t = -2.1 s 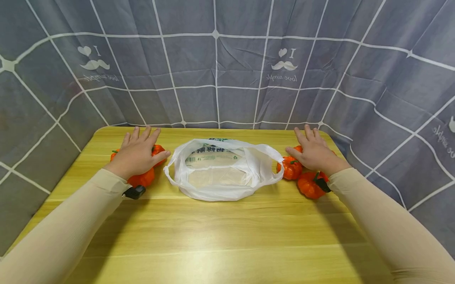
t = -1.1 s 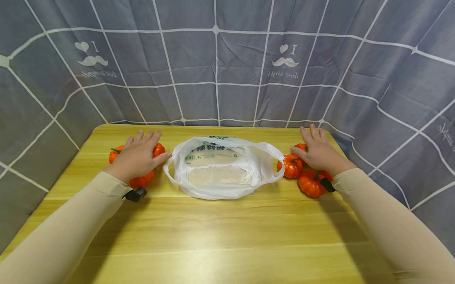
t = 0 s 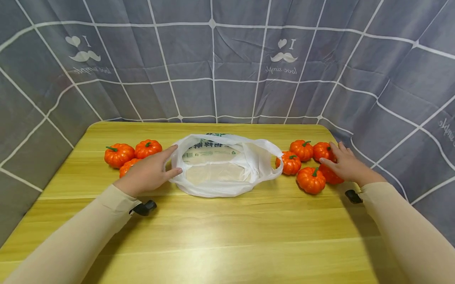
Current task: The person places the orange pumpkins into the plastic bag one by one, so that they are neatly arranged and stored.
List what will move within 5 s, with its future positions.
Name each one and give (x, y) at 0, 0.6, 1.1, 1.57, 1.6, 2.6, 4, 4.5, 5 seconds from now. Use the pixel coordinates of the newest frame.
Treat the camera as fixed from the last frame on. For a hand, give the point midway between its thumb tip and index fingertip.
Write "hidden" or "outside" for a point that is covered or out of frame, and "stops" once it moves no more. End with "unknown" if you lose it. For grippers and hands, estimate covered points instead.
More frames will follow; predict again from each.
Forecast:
small orange pumpkin: (331, 173) (331, 173) (332, 171) (336, 161) (336, 159) (281, 138) (198, 154) stops
right hand: (324, 151) (328, 156) (328, 168) (329, 158) (329, 156) (275, 134) (195, 153) stops

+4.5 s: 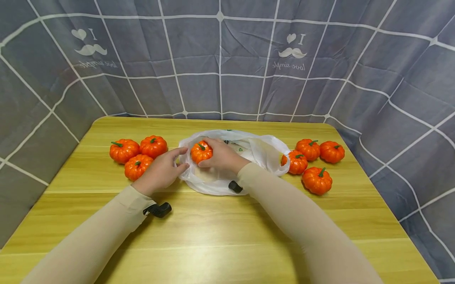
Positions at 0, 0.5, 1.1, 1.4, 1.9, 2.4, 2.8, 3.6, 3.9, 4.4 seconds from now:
right hand: (198, 151) (201, 151) (200, 151) (201, 151) (210, 150) (247, 125) (310, 116) (335, 140) (335, 145) (330, 149)

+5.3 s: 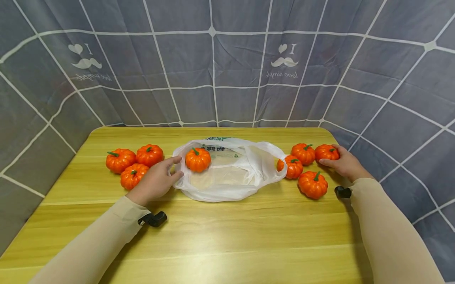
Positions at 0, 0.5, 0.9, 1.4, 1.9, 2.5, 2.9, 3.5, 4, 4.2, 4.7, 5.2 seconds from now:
small orange pumpkin: (326, 155) (328, 153) (332, 140) (314, 120) (279, 116) (235, 137) (223, 154) (220, 158) stops
right hand: (324, 152) (326, 150) (330, 137) (312, 117) (276, 115) (232, 137) (219, 153) (216, 156) (217, 155) stops

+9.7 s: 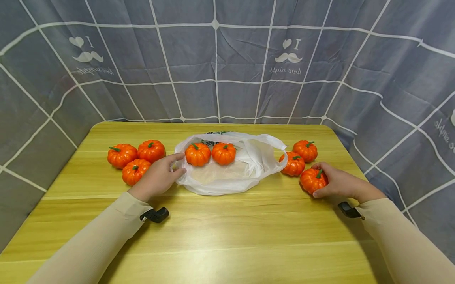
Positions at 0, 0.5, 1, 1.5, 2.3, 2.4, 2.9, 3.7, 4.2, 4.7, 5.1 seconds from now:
small orange pumpkin: (314, 181) (313, 179) (315, 169) (304, 151) (249, 131) (241, 134) (224, 150) (246, 150) stops
right hand: (310, 183) (309, 180) (310, 169) (299, 148) (245, 130) (238, 131) (220, 148) (242, 150) (245, 148) stops

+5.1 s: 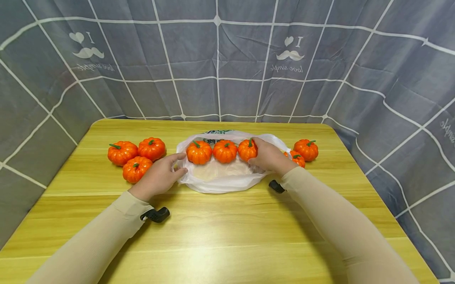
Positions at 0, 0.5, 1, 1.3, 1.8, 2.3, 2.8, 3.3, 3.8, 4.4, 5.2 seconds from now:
right hand: (248, 149) (250, 150) (249, 151) (250, 146) (278, 132) (293, 139) (293, 150) (289, 157) (289, 159) stops

